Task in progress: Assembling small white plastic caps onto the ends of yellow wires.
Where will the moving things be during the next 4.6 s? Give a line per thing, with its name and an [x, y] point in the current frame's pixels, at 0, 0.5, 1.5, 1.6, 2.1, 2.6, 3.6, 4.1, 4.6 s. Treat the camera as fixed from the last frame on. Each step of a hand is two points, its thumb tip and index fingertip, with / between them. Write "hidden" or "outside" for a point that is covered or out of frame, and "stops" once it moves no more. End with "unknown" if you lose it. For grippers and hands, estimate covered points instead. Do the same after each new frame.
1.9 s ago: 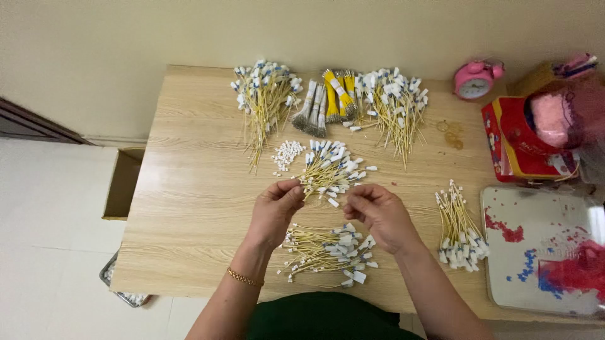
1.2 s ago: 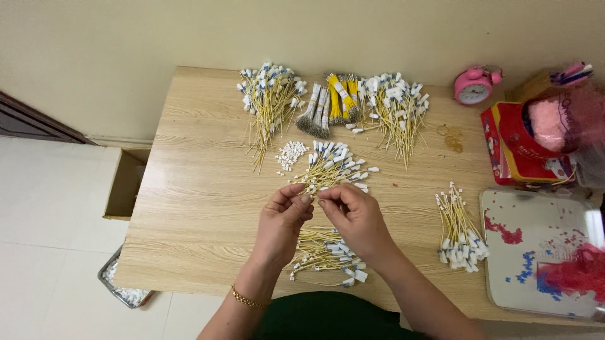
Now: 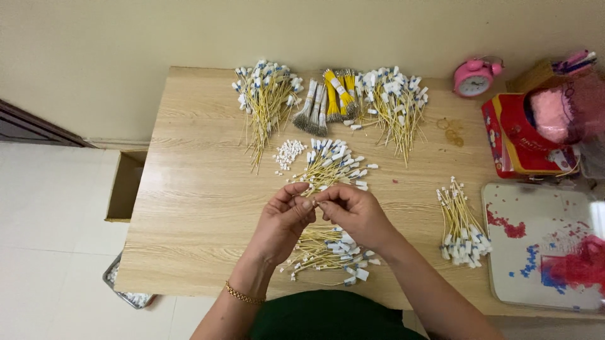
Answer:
yellow wire with white connector: hidden hidden hidden hidden [311, 190] [321, 187] [306, 201] stops
left hand: [309, 203]/[306, 186] [313, 216]/[309, 202] [310, 191]/[309, 186] [308, 193]/[306, 188] [311, 195]/[309, 191] [325, 191]/[321, 180] [303, 201]/[303, 199] [308, 202]/[303, 198] [303, 198]/[298, 188]
right hand: [324, 207]/[319, 203] [317, 222]/[315, 217] [397, 191]/[402, 193] [397, 191]/[402, 192] [387, 196]/[387, 189] [350, 194]/[350, 187] [314, 205]/[313, 205] [316, 209]/[315, 204] [316, 207]/[310, 202]

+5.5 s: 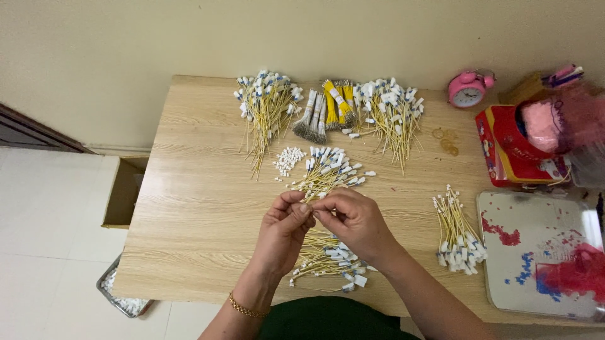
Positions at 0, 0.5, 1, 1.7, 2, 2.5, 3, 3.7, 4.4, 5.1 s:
yellow wire with white connector: hidden hidden hidden hidden hidden [326, 185] [304, 198] [310, 207] stops
left hand: [305, 206]/[301, 195] [306, 208]/[304, 194] [313, 220]/[310, 209] [306, 200]/[301, 195] [324, 204]/[319, 199] [325, 187]/[324, 183] [301, 197]/[300, 195] [309, 210]/[304, 195] [315, 212]/[314, 194] [312, 210]/[310, 191]
right hand: [318, 214]/[314, 211] [322, 215]/[315, 211] [316, 225]/[314, 221] [389, 200]/[394, 201] [391, 203]/[396, 203] [374, 199]/[376, 193] [330, 207]/[328, 201] [318, 210]/[317, 207] [319, 216]/[320, 214] [323, 216]/[318, 213]

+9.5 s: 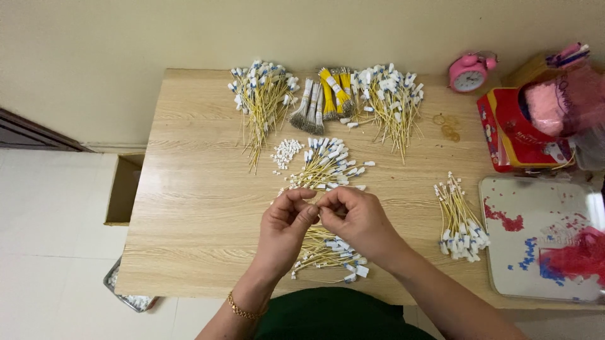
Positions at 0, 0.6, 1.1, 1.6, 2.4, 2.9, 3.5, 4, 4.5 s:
yellow wire with white connector: [315, 207] [319, 226] hidden hidden hidden hidden hidden hidden hidden
yellow wire with white connector: hidden hidden hidden hidden [328, 185] [305, 190] [305, 207] [308, 208] [314, 209]
left hand: [316, 207]/[314, 191] [307, 228]/[306, 218] [291, 221]/[290, 217] [305, 211]/[300, 205] [329, 188]/[329, 185] [297, 190]/[301, 188] [303, 210]/[300, 196] [308, 210]/[305, 195] [312, 211]/[309, 197]
right hand: [320, 215]/[321, 212] [369, 202]/[369, 197] [388, 198]/[391, 195] [389, 197]/[394, 192] [396, 195]/[395, 193] [327, 202]/[324, 197] [307, 211]/[303, 207] [312, 215]/[309, 211] [321, 216]/[318, 211]

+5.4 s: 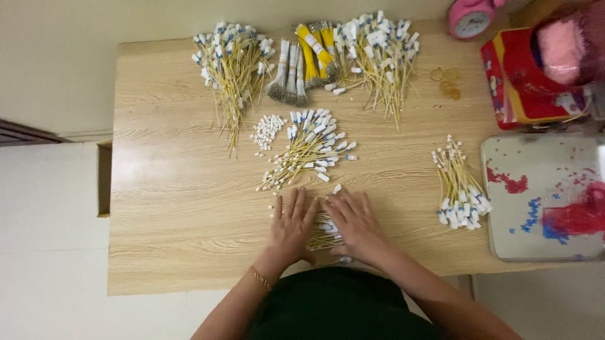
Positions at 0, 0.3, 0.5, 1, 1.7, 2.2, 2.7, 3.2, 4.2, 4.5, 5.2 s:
bunch of yellow wires with white connectors: [322, 231] [334, 224] [329, 219] [327, 220] [313, 218] [185, 206] [215, 174] [187, 205] stops
pinch of tiny red plastic pieces: hidden hidden hidden hidden hidden hidden hidden hidden [513, 170] [411, 161] [387, 170]
left hand: [312, 263]/[315, 200] [319, 229]/[321, 216] [311, 222]/[314, 205] [321, 245]/[316, 208] [298, 229]/[296, 216] [186, 222]/[181, 221] [216, 183]/[206, 171] [290, 182]/[271, 155] [296, 161]/[297, 150] [286, 164]/[285, 160] [291, 161]/[288, 157]
right hand: [332, 252]/[323, 203] [370, 227]/[379, 194] [371, 222]/[382, 198] [340, 237]/[340, 197] [357, 212]/[358, 195] [412, 189]/[417, 175] [531, 172]/[540, 168] [523, 164]/[540, 161] [510, 174]/[511, 169] [412, 169]/[409, 162] [392, 168]/[389, 163]

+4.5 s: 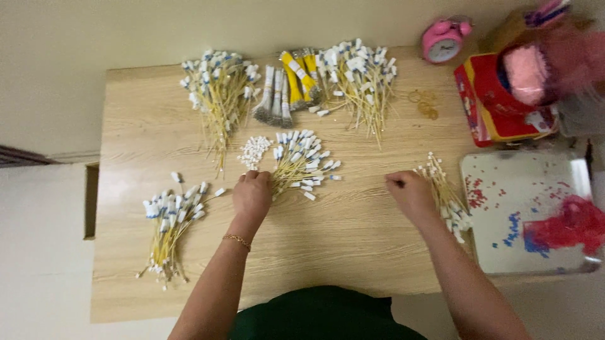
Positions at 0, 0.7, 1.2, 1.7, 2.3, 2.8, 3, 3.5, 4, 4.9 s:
pinch of tiny red plastic pieces: [389, 179] [366, 188] [366, 179] stops
yellow wire with white connector: hidden hidden hidden hidden [297, 181] [289, 189] [289, 207] [312, 211] [275, 216] [279, 212]
left hand: [269, 183]/[267, 179] [273, 180]/[270, 176] [260, 188]/[260, 180] [257, 196]/[253, 187] [241, 195]/[234, 182] [244, 219]/[224, 193] [297, 233]/[282, 192] [256, 233]/[264, 227] [267, 227]/[269, 220] [267, 213]/[272, 213]
right hand: [390, 186]/[388, 180] [372, 186]/[368, 182] [366, 198]/[369, 195] [363, 205]/[364, 203] [327, 187]/[323, 180] [306, 191]/[306, 176] [301, 217]/[297, 185] [343, 213]/[343, 177] [277, 221]/[272, 215] [284, 218]/[284, 214]

